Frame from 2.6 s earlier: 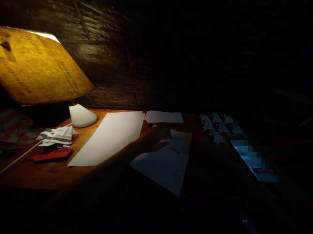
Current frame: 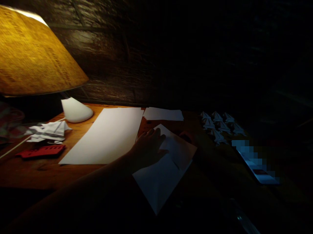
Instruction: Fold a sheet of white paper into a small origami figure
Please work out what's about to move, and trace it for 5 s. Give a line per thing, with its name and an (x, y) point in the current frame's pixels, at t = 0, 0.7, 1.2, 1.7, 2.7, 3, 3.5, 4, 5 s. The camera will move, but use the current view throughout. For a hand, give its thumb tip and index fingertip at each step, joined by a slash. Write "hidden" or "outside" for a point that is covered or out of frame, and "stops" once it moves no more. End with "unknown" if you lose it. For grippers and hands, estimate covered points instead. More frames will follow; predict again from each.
narrow strip of white paper: (160, 130) (162, 130) (162, 130) (160, 119) (163, 94) (170, 108) (171, 110) (174, 116) (173, 114)
red-handled scissors: (185, 136) (185, 137) (184, 128) (186, 129) (184, 134) (183, 136) stops
left hand: (167, 151)/(163, 141) (167, 150)/(161, 142) (161, 141)/(160, 141) (149, 118)/(147, 119) (155, 90)/(155, 90) (164, 103)/(164, 103) (168, 112)/(167, 103) (162, 114)/(168, 106) (167, 119)/(167, 110)
right hand: (181, 142)/(178, 139) (185, 137)/(186, 138) (188, 133)/(189, 134) (190, 133)/(191, 134) (188, 139)/(187, 139) (188, 141)/(187, 140) (185, 143)/(186, 141) stops

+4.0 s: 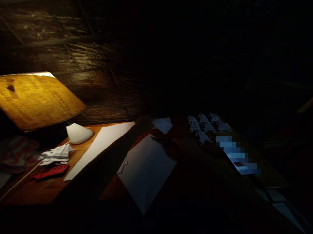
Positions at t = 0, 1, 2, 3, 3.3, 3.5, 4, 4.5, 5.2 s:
square sheet of white paper: (147, 170) (147, 170) (149, 175) (155, 168) (158, 165) (159, 158) (160, 145) (155, 130) (157, 132)
narrow strip of white paper: (162, 124) (161, 122) (148, 122) stops
red-handled scissors: (167, 142) (167, 142) (166, 119) (159, 123) stops
left hand: (152, 124)/(157, 117) (159, 128)/(158, 119) (163, 156)/(169, 143) (154, 144)/(152, 133) (155, 140)/(152, 133) (151, 130)/(149, 128) (143, 124)/(145, 127) (143, 125)/(145, 126) (145, 129)/(146, 128)
right hand: (172, 148)/(172, 146) (172, 148)/(172, 147) (169, 121)/(168, 120) (162, 140)/(167, 137) (168, 143)/(166, 137) (168, 140)/(167, 135) (172, 121)/(174, 122) (169, 125)/(170, 127) (168, 128)/(170, 129)

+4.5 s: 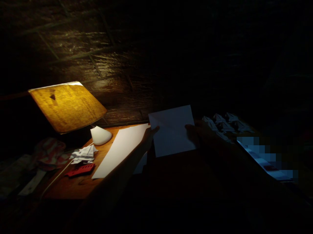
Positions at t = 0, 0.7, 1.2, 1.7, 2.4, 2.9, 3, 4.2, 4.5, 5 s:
square sheet of white paper: (173, 131) (174, 132) (174, 135) (174, 135) (173, 134) (174, 138) (174, 139) (178, 148) (176, 141) (172, 138)

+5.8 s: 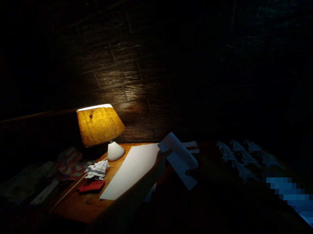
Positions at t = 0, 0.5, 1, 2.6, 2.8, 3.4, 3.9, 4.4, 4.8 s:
square sheet of white paper: (179, 160) (189, 168) (189, 173) (184, 171) (184, 171) (186, 170) (186, 172) (187, 174) (187, 175)
left hand: (173, 149)/(172, 148) (180, 155)/(178, 152) (185, 171)/(190, 161) (185, 180)/(188, 155) (184, 183)/(187, 156) (183, 173)/(187, 156) (172, 159)/(184, 153) (181, 168)/(186, 158) (183, 174)/(186, 159)
right hand: (187, 172)/(184, 160) (195, 161)/(191, 150) (191, 164)/(187, 159) unknown

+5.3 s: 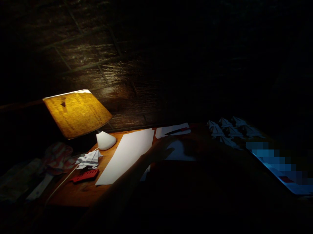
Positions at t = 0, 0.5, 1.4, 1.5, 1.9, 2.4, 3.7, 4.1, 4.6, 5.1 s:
left hand: (173, 149)/(178, 140) (175, 151)/(179, 141) (175, 150)/(180, 143) (174, 151)/(180, 143) (174, 151)/(181, 143) (174, 151)/(181, 144) (175, 158)/(182, 152) (175, 157)/(182, 148) stops

